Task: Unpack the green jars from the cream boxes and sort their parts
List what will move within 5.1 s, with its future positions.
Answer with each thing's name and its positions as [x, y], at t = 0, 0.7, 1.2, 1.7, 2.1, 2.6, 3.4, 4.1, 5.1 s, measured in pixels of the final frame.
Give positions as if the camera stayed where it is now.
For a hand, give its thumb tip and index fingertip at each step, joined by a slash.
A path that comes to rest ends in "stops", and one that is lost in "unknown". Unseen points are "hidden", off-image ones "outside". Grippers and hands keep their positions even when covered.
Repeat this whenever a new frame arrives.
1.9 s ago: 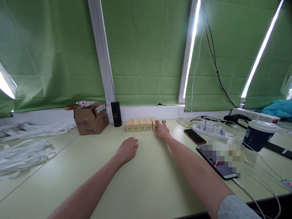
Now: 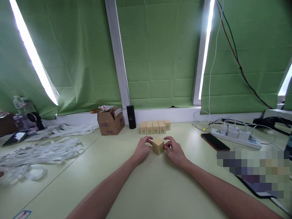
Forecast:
small cream box with green label: [158, 146] [158, 145] [158, 141] [160, 141] [161, 142] [162, 141] [162, 143] [162, 143] [160, 140]
left hand: [148, 149]/[152, 140] [159, 150]/[154, 142] [157, 145]/[155, 138] [157, 144]/[159, 142] [157, 145]/[160, 142] [158, 145]/[161, 140] [159, 148]/[162, 141] [159, 149]/[160, 142] [157, 147]/[159, 133]
right hand: [167, 147]/[164, 140] [168, 149]/[165, 138] [167, 142]/[167, 134] [166, 148]/[165, 136] [166, 149]/[165, 137] [165, 148]/[166, 136] [167, 146]/[167, 137] [172, 137]/[173, 131] [169, 142]/[165, 140]

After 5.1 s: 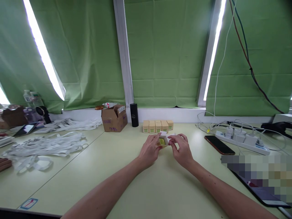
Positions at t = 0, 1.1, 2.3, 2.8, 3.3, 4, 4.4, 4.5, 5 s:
small cream box with green label: [162, 139] [162, 140] [155, 136] [155, 136] [159, 137] [162, 137] [166, 134] stops
green jar shell: [162, 142] [166, 142] [176, 141] [174, 143] hidden hidden hidden hidden hidden
left hand: [160, 146]/[162, 132] [161, 147]/[166, 135] [154, 134]/[154, 130] [150, 135]/[153, 132] [155, 136]/[157, 133] [158, 134]/[159, 134] [162, 144]/[161, 133] stops
right hand: [172, 142]/[168, 139] [170, 139]/[170, 141] [177, 136]/[178, 139] [175, 138]/[174, 139] [164, 141]/[164, 137] [167, 141]/[164, 139] [170, 137]/[168, 137] [169, 137]/[168, 137] [167, 140]/[167, 137]

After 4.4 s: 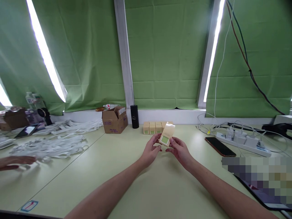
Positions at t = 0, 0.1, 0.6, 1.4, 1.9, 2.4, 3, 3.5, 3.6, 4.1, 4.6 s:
small cream box with green label: [167, 135] [166, 136] [165, 136] [165, 136] [166, 137] [165, 139] [168, 140] [169, 140] [167, 141] [161, 134] [166, 143]
left hand: [162, 146]/[162, 135] [164, 146]/[163, 135] [164, 145]/[162, 136] [162, 148]/[161, 135] [158, 142]/[161, 136] [164, 148]/[160, 136] [156, 138]/[155, 133] [159, 139]/[160, 141] [163, 142]/[162, 143] [154, 137]/[155, 137] [154, 142]/[158, 142]
right hand: [170, 139]/[168, 139] [170, 139]/[168, 139] [167, 142]/[167, 138] [169, 140]/[168, 139] [170, 139]/[171, 139] [169, 140]/[166, 138] [170, 138]/[168, 138] [169, 140]/[168, 140] [167, 141]/[166, 141] [162, 152]/[165, 146] [161, 152]/[161, 151]

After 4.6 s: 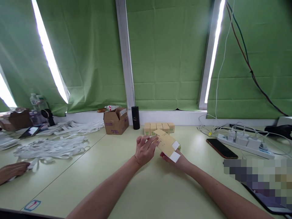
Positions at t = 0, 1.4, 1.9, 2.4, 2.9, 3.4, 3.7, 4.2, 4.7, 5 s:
small cream box with green label: [167, 145] [137, 144] [140, 141] stops
green jar shell: [179, 147] [179, 147] [179, 147] [173, 145] [166, 143] [165, 145] [165, 145] [166, 144] [167, 143] [169, 140]
clear plastic jar cap: hidden [176, 150] [176, 150] [172, 149] [167, 148] [168, 145] [168, 146] [169, 143] [170, 143] [169, 145]
left hand: [155, 143]/[159, 143] [134, 142]/[132, 138] [140, 136]/[141, 132] [160, 143]/[164, 140] [164, 144]/[163, 139] [163, 144]/[163, 141] [163, 145]/[163, 142] [163, 147]/[162, 141] [162, 145]/[162, 139] [160, 142]/[161, 138]
right hand: [162, 153]/[162, 152] [162, 159]/[161, 157] [177, 142]/[180, 136] unknown

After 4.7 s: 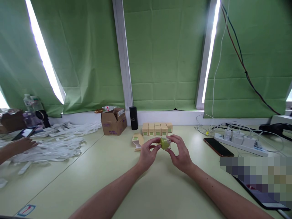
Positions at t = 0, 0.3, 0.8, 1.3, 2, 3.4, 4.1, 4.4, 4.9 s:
green jar shell: [164, 144] [166, 140] [169, 139] [162, 146] [161, 148] [155, 143] [156, 145] [158, 148] [160, 146]
clear plastic jar cap: [168, 143] [167, 145] [170, 142] [165, 148] [166, 149] [183, 143] stops
left hand: [160, 145]/[160, 139] [158, 142]/[159, 138] [159, 142]/[160, 142] [160, 143]/[161, 143] [159, 144]/[159, 147] [154, 139]/[153, 143] [156, 142]/[154, 145] [158, 146]/[155, 149] [156, 142]/[155, 142]
right hand: [169, 148]/[168, 138] [171, 141]/[170, 138] [174, 138]/[172, 140] [164, 151]/[164, 144] [162, 154]/[162, 147] [185, 145]/[183, 140] [167, 150]/[160, 142] [165, 152]/[158, 146] [166, 149]/[162, 143]

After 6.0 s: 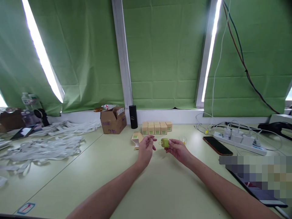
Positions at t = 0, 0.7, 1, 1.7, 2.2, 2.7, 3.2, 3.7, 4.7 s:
green jar shell: [165, 143] [160, 146] [160, 146] [160, 146] [160, 143] [160, 142] [161, 141] [157, 141] [157, 140]
white jar insert: [169, 143] [163, 146] [162, 146] [162, 146] [165, 143] [164, 142] [165, 141] [178, 135] [176, 135]
left hand: [154, 139]/[155, 138] [161, 147]/[164, 143] [160, 147]/[165, 145] [160, 145]/[163, 144] [164, 146]/[163, 142] [162, 145]/[162, 141] [161, 144]/[161, 139] [155, 141]/[155, 136] [156, 141]/[155, 137]
right hand: [168, 141]/[165, 143] [165, 149]/[160, 143] [166, 149]/[160, 144] [166, 149]/[162, 146] [166, 145]/[164, 143] [165, 143]/[164, 142] [165, 142]/[164, 141] [180, 133]/[178, 135] [177, 137]/[177, 131]

